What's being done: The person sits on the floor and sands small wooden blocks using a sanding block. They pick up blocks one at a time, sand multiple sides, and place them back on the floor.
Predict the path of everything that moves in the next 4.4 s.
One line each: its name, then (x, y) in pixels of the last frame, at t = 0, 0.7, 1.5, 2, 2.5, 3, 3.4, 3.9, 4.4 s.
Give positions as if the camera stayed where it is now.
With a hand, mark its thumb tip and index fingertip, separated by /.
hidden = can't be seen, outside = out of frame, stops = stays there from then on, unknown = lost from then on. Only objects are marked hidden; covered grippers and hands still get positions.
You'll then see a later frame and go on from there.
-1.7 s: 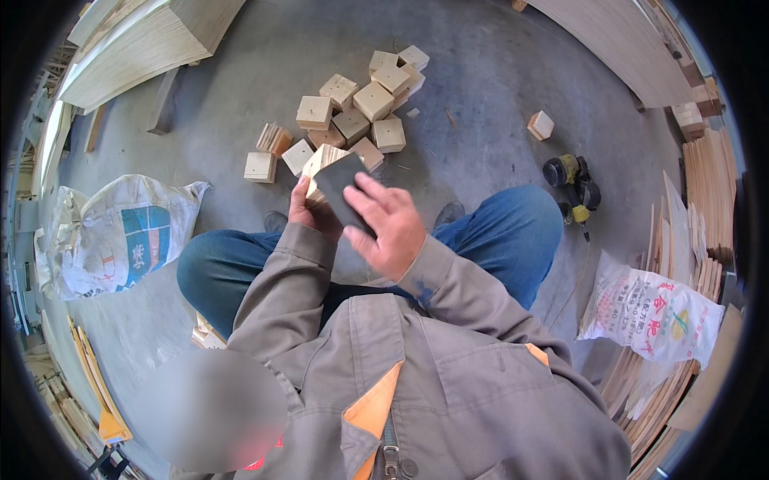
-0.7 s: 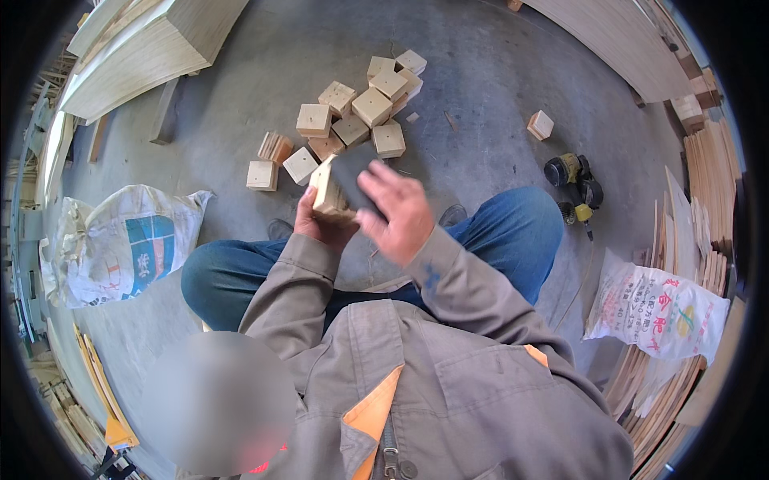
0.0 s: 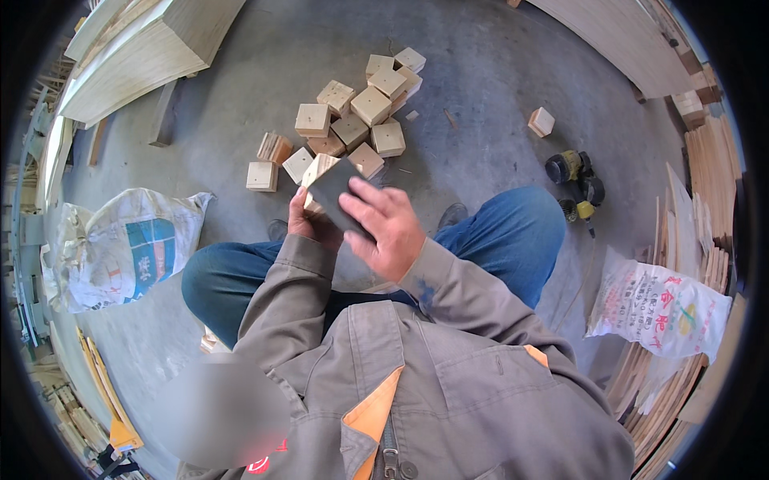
slotted plywood block: (324, 184) (348, 198) (335, 188) (333, 190) (343, 188) (347, 193) (333, 191) (330, 191) (349, 223)
dark grey sanding block: (344, 199) (395, 175) (374, 186) (380, 199) (397, 185) (386, 169) (377, 212) (373, 216) (428, 153)
left hand: (299, 188)/(332, 175) (310, 191)/(337, 174) (312, 190)/(324, 181) (323, 193)/(327, 183) (319, 198)/(339, 179) (320, 200)/(343, 179) (306, 195)/(334, 174) (298, 199)/(334, 172) (306, 226)/(350, 174)
right hand: (353, 234)/(347, 197) (406, 176)/(397, 154) (379, 195)/(379, 166) (383, 209)/(386, 179) (397, 196)/(403, 170) (381, 184)/(388, 155) (380, 238)/(381, 201) (381, 247)/(378, 210) (421, 175)/(436, 139)

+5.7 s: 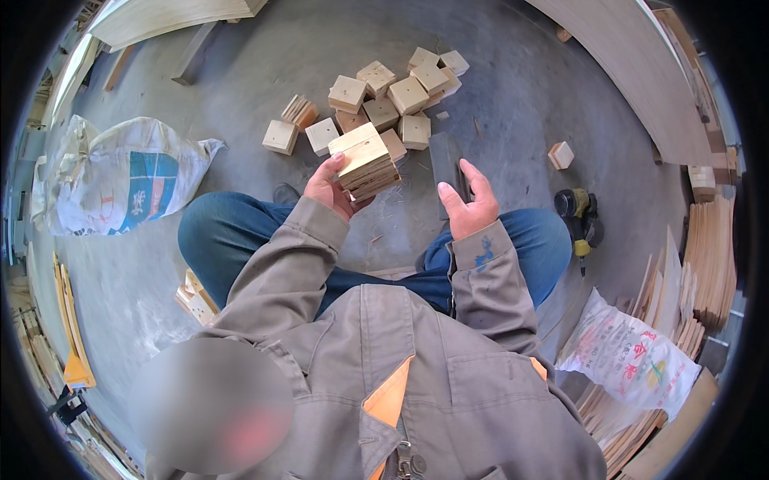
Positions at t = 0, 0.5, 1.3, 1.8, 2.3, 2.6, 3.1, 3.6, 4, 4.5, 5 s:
slotted plywood block: (364, 161) (367, 164) (380, 162) (381, 163) (382, 165) (372, 172) (364, 154) (352, 141) (350, 139) (364, 168) (372, 177)
left hand: (339, 154)/(353, 151) (345, 149)/(351, 158) (376, 186)/(351, 137) (379, 194)/(358, 133) (365, 200)/(365, 131) (340, 196)/(363, 141) (330, 172)/(358, 134) (312, 155)/(348, 135) (310, 144)/(357, 143) (325, 142)/(370, 150) (331, 146)/(374, 157)

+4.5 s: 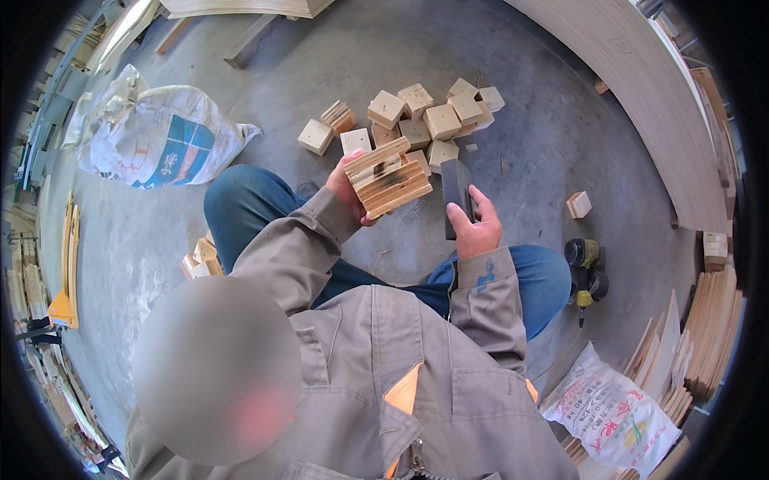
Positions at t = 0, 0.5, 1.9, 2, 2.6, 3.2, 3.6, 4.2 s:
slotted plywood block: (388, 178) (394, 188) (375, 200) (374, 200) (398, 180) stops
left hand: (357, 146)/(396, 162) (361, 152)/(400, 171) (357, 152)/(399, 168) (356, 152)/(398, 168) (362, 149)/(394, 174) (365, 151)/(398, 179) (368, 153)/(394, 179) (371, 155)/(390, 175)

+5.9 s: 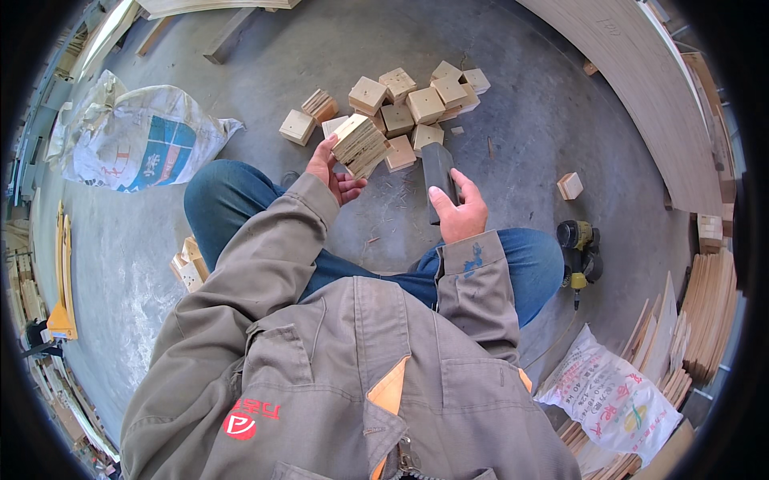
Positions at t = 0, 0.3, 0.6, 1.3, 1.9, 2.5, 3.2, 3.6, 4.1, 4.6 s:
slotted plywood block: (359, 145) (357, 145) (355, 140) (364, 156) (379, 172) (363, 173) (376, 175) (386, 170) stops
dark grey sanding block: hidden (440, 183) (439, 183) (438, 185) (425, 177) (426, 172) (433, 174) (433, 177) stops
left hand: (331, 133)/(354, 154) (327, 131)/(360, 157) (321, 130)/(360, 153) (322, 134)/(385, 157) (331, 161)/(380, 164) (332, 148)/(358, 144) (353, 149)/(381, 155) (357, 151)/(383, 166) (361, 154)/(376, 164) (363, 153)/(373, 163)

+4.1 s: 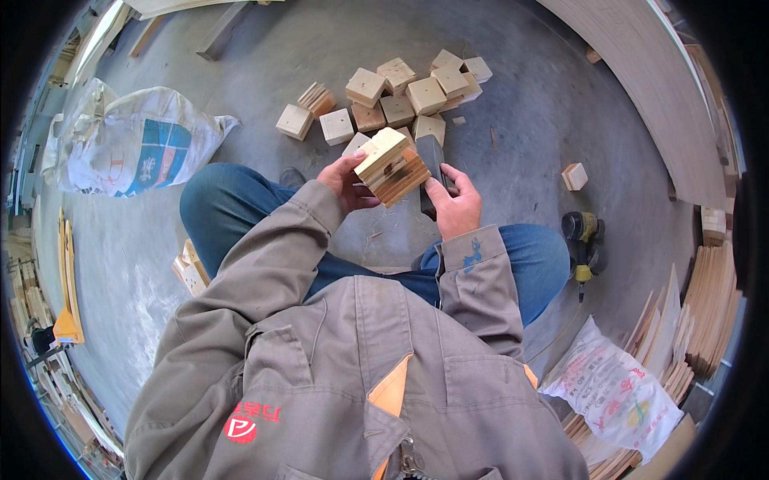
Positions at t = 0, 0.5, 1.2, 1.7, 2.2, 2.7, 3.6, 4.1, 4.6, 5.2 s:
slotted plywood block: (392, 167) (392, 167) (384, 161) (384, 169) (385, 170) (390, 167) (373, 150) (368, 145) (369, 152) (384, 160)
dark grey sanding block: (434, 175) (433, 177) (439, 171) (426, 176) (427, 177) (433, 174) (407, 161) (402, 160) (402, 153) (436, 150)
left hand: (359, 151)/(375, 159) (361, 149)/(372, 159) (350, 137)/(369, 158) (351, 140)/(377, 163) (353, 140)/(376, 169) (360, 145)/(376, 160) (364, 140)/(379, 143) (353, 138)/(369, 141) (348, 140)/(364, 143) (361, 148)/(374, 150)
right hand: (430, 179)/(441, 165) (429, 180)/(439, 166) (450, 172)/(446, 162) (438, 176)/(430, 164) (438, 175)/(431, 164) (442, 173)/(438, 162) (396, 185)/(416, 147) (394, 186)/(410, 150) (393, 184)/(409, 148) (417, 168)/(436, 138)

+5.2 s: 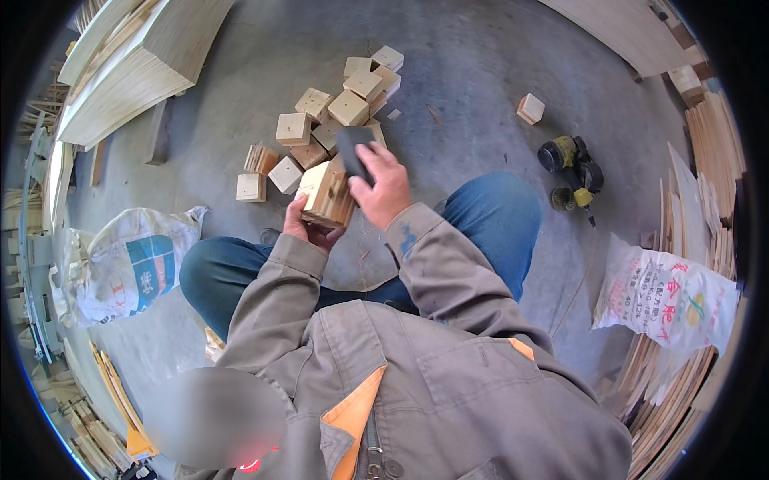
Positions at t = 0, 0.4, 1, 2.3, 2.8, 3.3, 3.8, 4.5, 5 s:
slotted plywood block: (326, 192) (307, 186) (310, 189) (305, 199) (295, 199) (309, 198) (323, 205) (318, 201) (329, 207)
dark grey sanding block: (359, 162) (308, 198) (375, 161) (338, 183) (334, 205) (346, 189) (358, 171) (354, 186) (355, 174)
left hand: (299, 192)/(315, 186) (276, 190)/(300, 176) (285, 192)/(300, 187) (292, 201)/(307, 193) (280, 198)/(295, 187) (290, 202)/(306, 190) (301, 205)/(318, 193) (306, 204)/(314, 194) (320, 207)/(324, 198)
right hand: (351, 187)/(354, 151) (327, 229)/(314, 197) (370, 173)/(384, 146) (341, 202)/(344, 171) (339, 221)/(342, 189) (347, 211)/(354, 176) (354, 192)/(364, 163) (354, 195)/(357, 175) (354, 190)/(361, 165)

